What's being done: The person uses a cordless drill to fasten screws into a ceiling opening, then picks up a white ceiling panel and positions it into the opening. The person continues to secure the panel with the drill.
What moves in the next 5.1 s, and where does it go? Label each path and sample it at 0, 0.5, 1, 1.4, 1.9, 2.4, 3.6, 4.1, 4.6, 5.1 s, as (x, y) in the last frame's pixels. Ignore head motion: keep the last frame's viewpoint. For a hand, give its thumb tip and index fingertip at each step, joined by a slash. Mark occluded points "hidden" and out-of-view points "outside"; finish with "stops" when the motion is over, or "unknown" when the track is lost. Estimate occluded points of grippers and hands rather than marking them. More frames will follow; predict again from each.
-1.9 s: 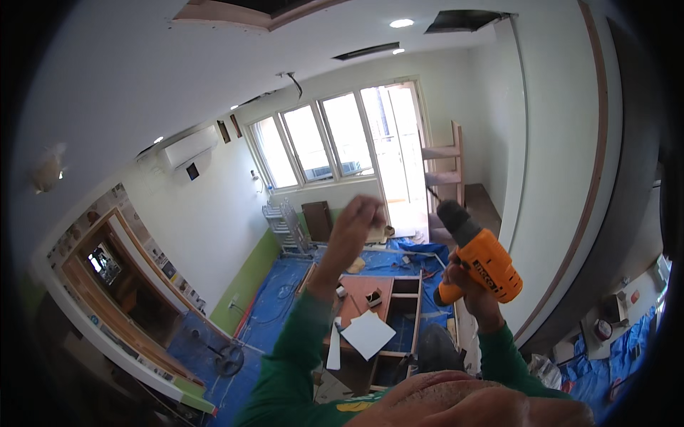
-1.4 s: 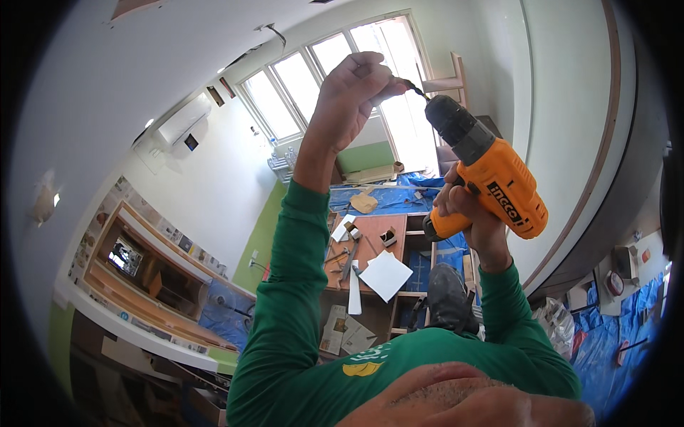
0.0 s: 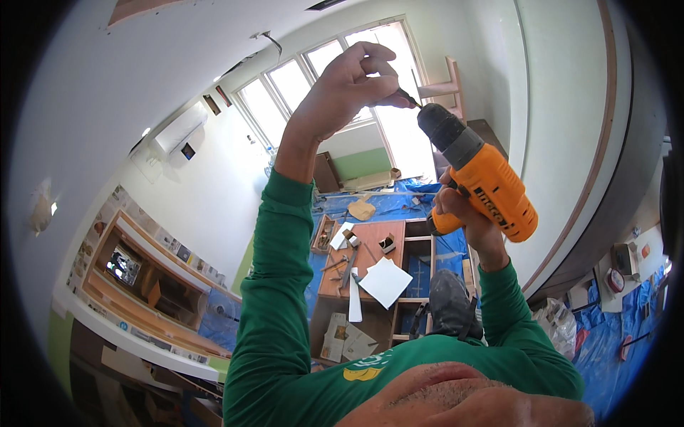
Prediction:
orange cordless drill: (483, 179) (463, 100) outside outside outside outside outside outside outside outside
small black screw: (406, 96) (403, 3) hidden hidden hidden hidden hidden hidden hidden hidden
left hand: (394, 77)/(394, 59) outside outside unknown
right hand: (444, 192)/(448, 176) (418, 107)/(422, 99) outside outside outside outside outside outside outside outside

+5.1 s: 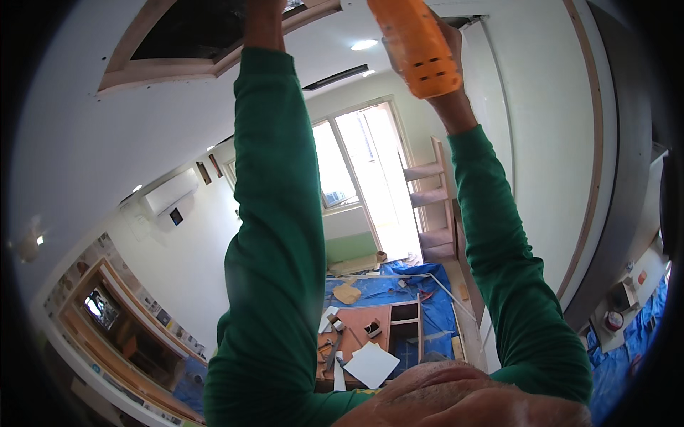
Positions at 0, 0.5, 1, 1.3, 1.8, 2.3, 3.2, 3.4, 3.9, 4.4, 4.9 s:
orange cordless drill: (409, 30) (487, 185) (476, 348) (456, 360) (392, 373) (389, 397) (395, 390) (389, 391) (386, 402) (385, 389) (427, 345)
left hand: outside outside (380, 390)/(385, 387) outside outside outside outside outside outside outside outside
right hand: (391, 26)/(397, 17) (468, 178)/(473, 169) (463, 355)/(467, 348) (445, 375)/(446, 366) (398, 379)/(397, 371) (397, 393)/(390, 389) (402, 394)/(393, 386) (400, 394)/(390, 388) (398, 403)/(386, 396) (394, 393)/(387, 385) (427, 351)/(428, 344)

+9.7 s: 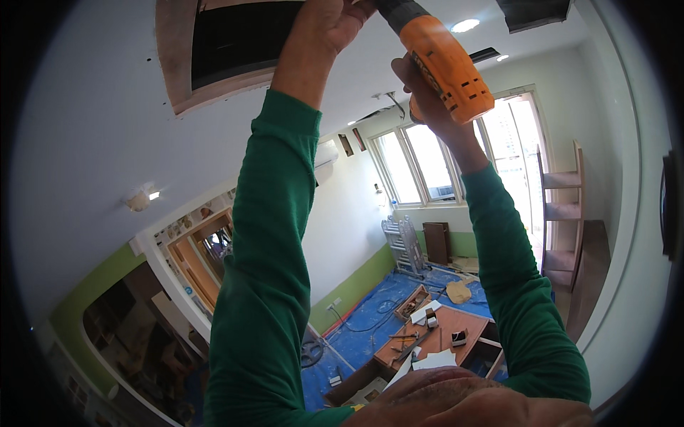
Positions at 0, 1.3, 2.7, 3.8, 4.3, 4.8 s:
orange cordless drill: (436, 51) (432, 49) (448, 41) (451, 35) (435, 32) (420, 38)
right hand: (396, 74)/(406, 73) (393, 65)/(398, 68) (410, 54)/(423, 49) (429, 58)/(436, 35) (417, 55)/(425, 30) (413, 56)/(424, 32)

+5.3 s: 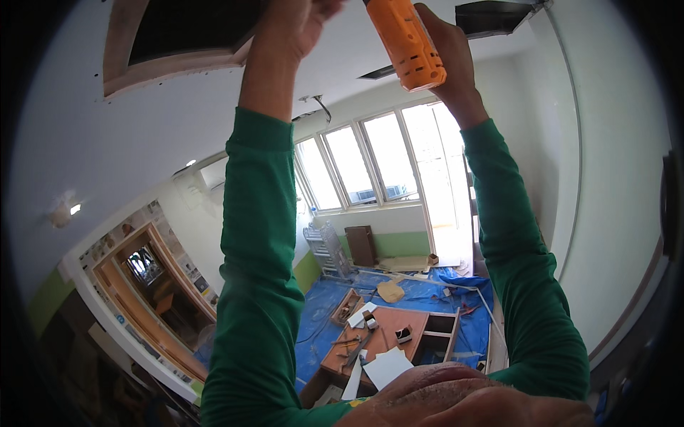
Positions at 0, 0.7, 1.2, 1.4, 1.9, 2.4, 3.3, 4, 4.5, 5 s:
orange cordless drill: (400, 30) (407, 34) (412, 26) (411, 30) (401, 33) (404, 33) (455, 143) (435, 323) (408, 345) (421, 327)
right hand: (397, 35)/(417, 27) (404, 25)/(416, 18) (387, 52)/(398, 22) (385, 44)/(396, 21) (401, 33)/(419, 28) (403, 28)/(421, 28) (445, 146)/(456, 130) (428, 325)/(430, 319) (413, 356)/(410, 349) (412, 332)/(415, 325)

